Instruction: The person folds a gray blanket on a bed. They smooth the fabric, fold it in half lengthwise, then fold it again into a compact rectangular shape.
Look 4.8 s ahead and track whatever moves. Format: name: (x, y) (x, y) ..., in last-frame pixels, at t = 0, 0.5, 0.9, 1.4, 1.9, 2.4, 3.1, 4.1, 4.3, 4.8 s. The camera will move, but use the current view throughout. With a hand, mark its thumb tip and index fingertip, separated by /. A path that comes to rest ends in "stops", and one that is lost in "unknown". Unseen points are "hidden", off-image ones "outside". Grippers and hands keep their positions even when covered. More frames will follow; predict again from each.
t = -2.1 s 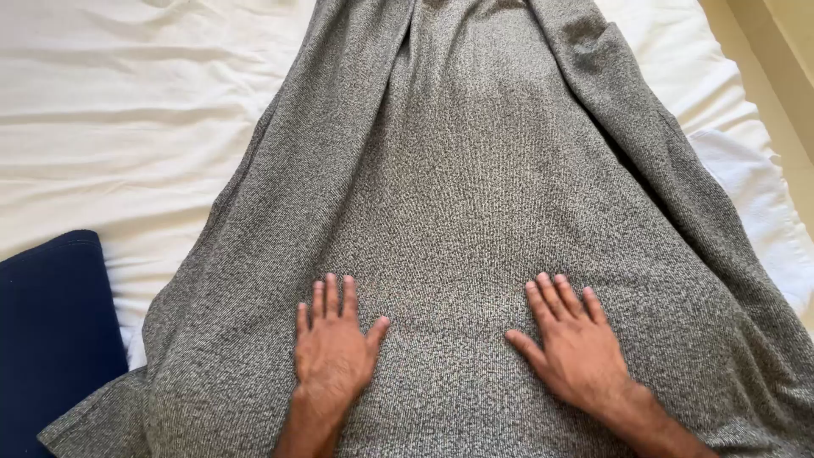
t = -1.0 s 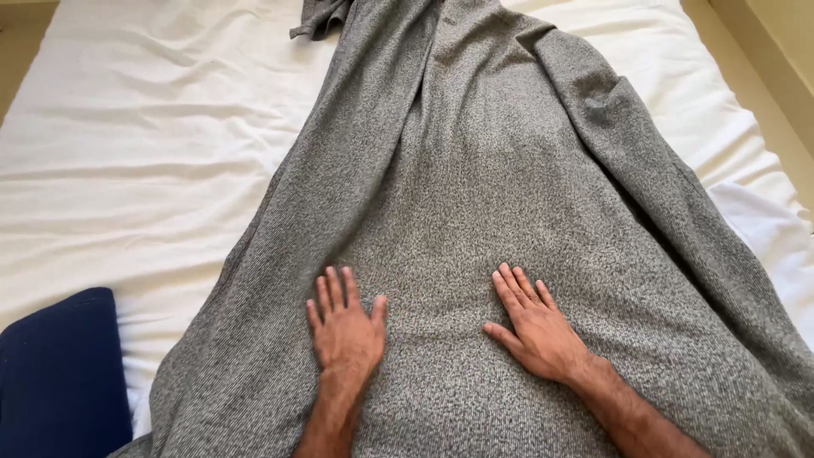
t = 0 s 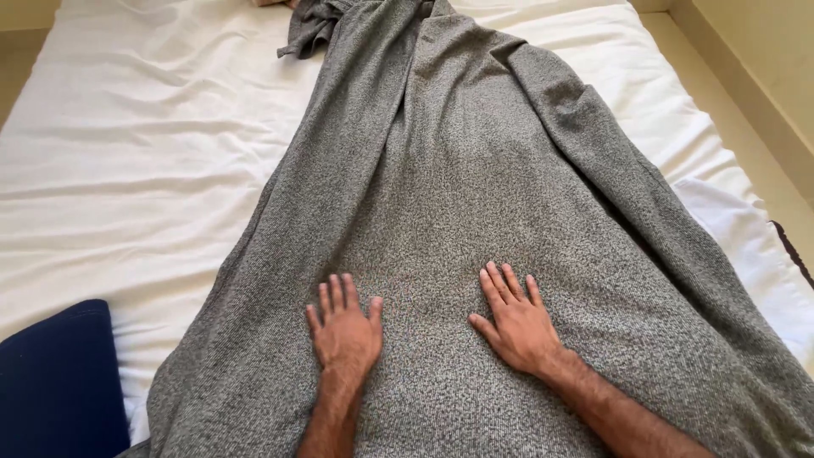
gray blanket: (458, 248) (459, 254) (458, 257) (457, 261) (461, 262) (462, 263) (469, 256) (475, 301) (474, 301) (464, 272)
left hand: (379, 299)/(346, 274) (370, 293)/(324, 273) (441, 306)/(421, 267) (375, 280)/(336, 260) (366, 290)/(323, 268) (316, 271)/(279, 252) (292, 271)/(285, 270) (303, 413)/(264, 432) (332, 386)/(295, 386) (388, 291)/(365, 259)
right hand: (472, 317)/(485, 271) (481, 304)/(512, 263) (467, 322)/(467, 266) (488, 287)/(509, 245) (503, 285)/(532, 250) (566, 243)/(588, 218) (635, 195)/(638, 194) (787, 335)/(782, 328) (720, 354)/(722, 351) (481, 305)/(487, 255)

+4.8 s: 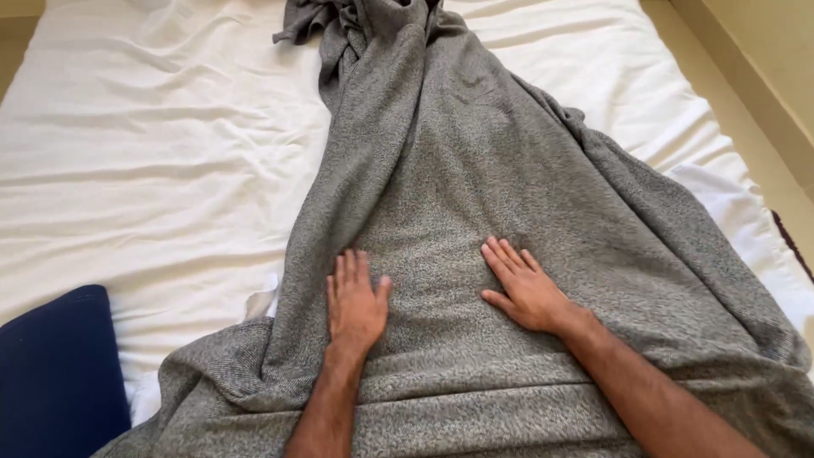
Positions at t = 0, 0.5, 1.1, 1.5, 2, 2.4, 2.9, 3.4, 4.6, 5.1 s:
gray blanket: (464, 261) (465, 255) (476, 268) (474, 275) (470, 264) (472, 260) (469, 260) (473, 261) (463, 252) (461, 245)
left hand: (390, 280)/(367, 250) (353, 268)/(312, 251) (442, 301)/(419, 261) (364, 281)/(324, 262) (462, 310)/(450, 266) (422, 279)/(395, 246) (383, 274)/(346, 255) (453, 301)/(427, 265) (444, 261)/(424, 231) (390, 238)/(368, 210)
right hand: (480, 292)/(487, 245) (516, 249)/(553, 216) (482, 291)/(501, 246) (506, 274)/(541, 241) (463, 308)/(467, 262) (472, 285)/(492, 242) (494, 268)/(524, 233) (464, 304)/(476, 257) (499, 264)/(481, 217) (483, 242)/(504, 206)

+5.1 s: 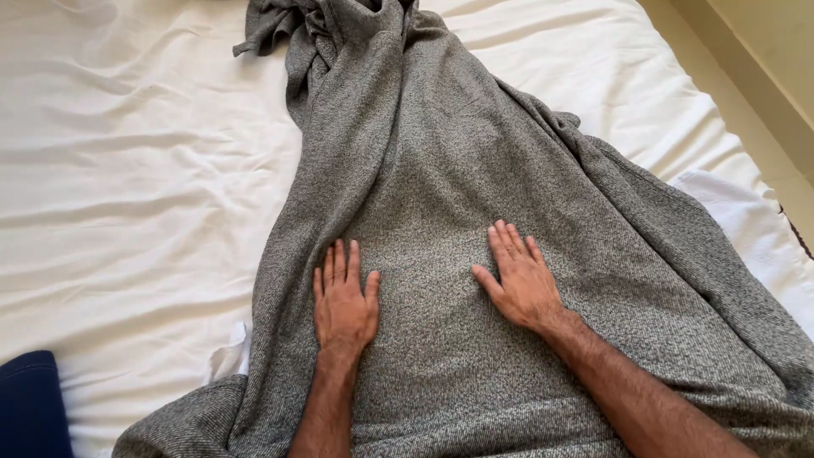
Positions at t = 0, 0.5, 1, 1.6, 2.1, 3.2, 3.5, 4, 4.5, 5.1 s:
gray blanket: (452, 274) (457, 275) (451, 260) (451, 254) (449, 263) (445, 275) (452, 274) (466, 299) (467, 304) (472, 304)
left hand: (375, 271)/(350, 241) (341, 275)/(304, 253) (435, 267)/(418, 231) (392, 231)/(367, 202) (364, 259)/(339, 230) (361, 313)/(328, 288) (367, 319)/(333, 294) (467, 367)/(450, 319) (411, 328)/(380, 294) (464, 351)/(449, 308)
right hand: (475, 269)/(494, 228) (507, 251)/(538, 217) (448, 279)/(449, 237) (460, 239)/(469, 197) (487, 245)/(511, 207) (492, 297)/(521, 257) (494, 302)/(523, 259) (479, 331)/(498, 279) (483, 337)/(503, 286) (474, 343)/(480, 293)

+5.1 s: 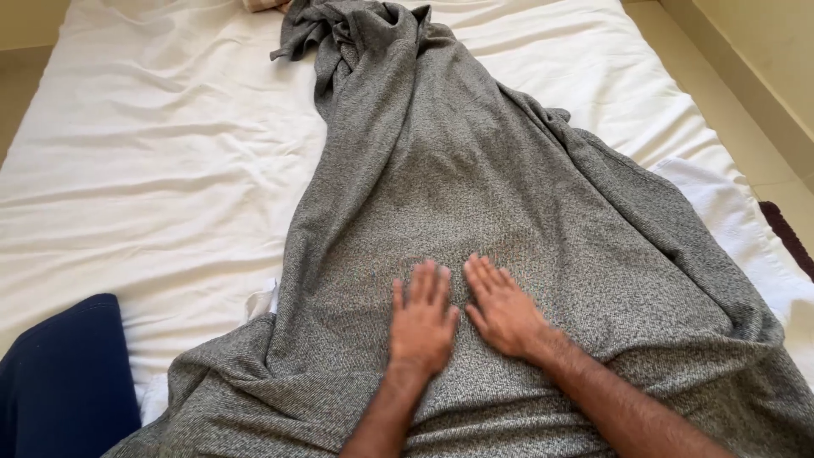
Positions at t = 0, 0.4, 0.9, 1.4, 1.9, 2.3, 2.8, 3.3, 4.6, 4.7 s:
gray blanket: (464, 267) (459, 272) (456, 272) (455, 270) (457, 268) (450, 264) (448, 248) (450, 244) (455, 260) (455, 264)
left hand: (457, 306)/(443, 267) (431, 295)/(409, 264) (412, 291)/(381, 266) (419, 288)/(392, 263) (401, 283)/(367, 264) (412, 281)/(379, 258) (314, 241)/(278, 219) (234, 245)/(229, 252) (443, 376)/(449, 368) (457, 391)/(458, 384)
right hand: (467, 304)/(472, 261) (471, 314)/(480, 263) (468, 308)/(483, 259) (469, 307)/(481, 261) (473, 295)/(494, 254) (462, 312)/(472, 262) (465, 305)/(490, 252) (483, 288)/(501, 248) (685, 236)/(697, 238) (692, 250)/(705, 249)

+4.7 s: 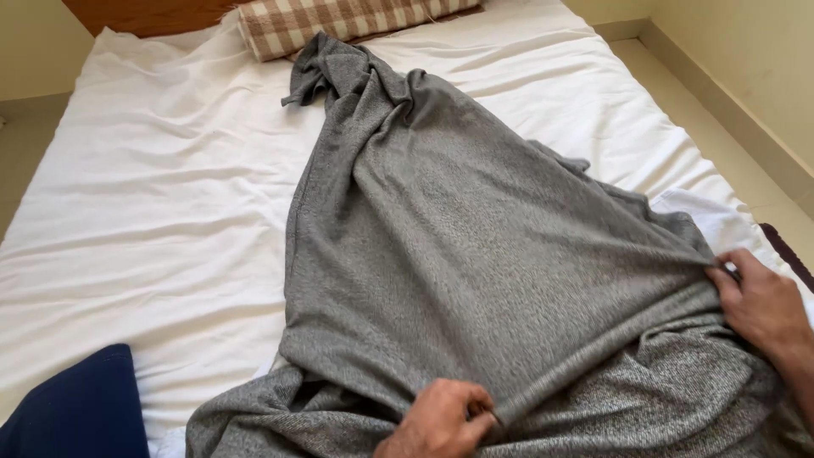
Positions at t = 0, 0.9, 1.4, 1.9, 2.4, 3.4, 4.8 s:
gray blanket: (477, 286) (485, 277) (480, 283) (480, 290) (481, 285) (463, 276) (488, 285)
left hand: (490, 417)/(490, 409) (390, 314)/(349, 296) (394, 327)/(322, 320) (460, 396)/(412, 314) (439, 428)/(379, 335) (446, 327)/(427, 286) (455, 335)/(420, 296)
right hand: (712, 267)/(724, 265) (527, 287)/(545, 249) (543, 297)/(586, 254) (506, 375)/(522, 287) (538, 414)/(544, 311) (473, 342)/(470, 282) (520, 323)/(524, 273)

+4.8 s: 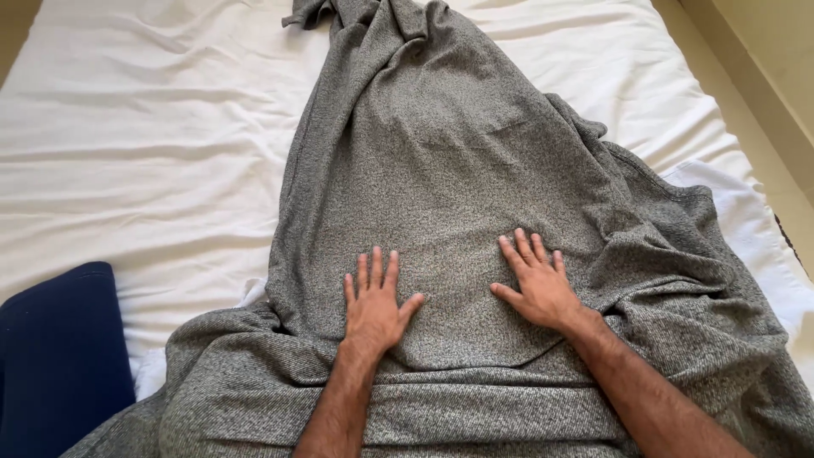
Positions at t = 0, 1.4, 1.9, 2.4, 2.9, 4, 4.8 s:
gray blanket: (464, 248) (448, 243) (444, 234) (447, 234) (460, 242) (463, 262) (461, 263)
left hand: (424, 293)/(394, 252) (405, 251)/(374, 224) (437, 213)/(426, 184) (373, 216)/(348, 190) (370, 245)/(339, 224) (449, 303)/(416, 261) (412, 280)/(374, 250)
right hand: (491, 288)/(502, 240) (475, 249)/(494, 214) (448, 220)/(445, 190) (475, 214)/(491, 177) (495, 247)/(521, 212) (476, 304)/(512, 260) (479, 296)/(505, 250)

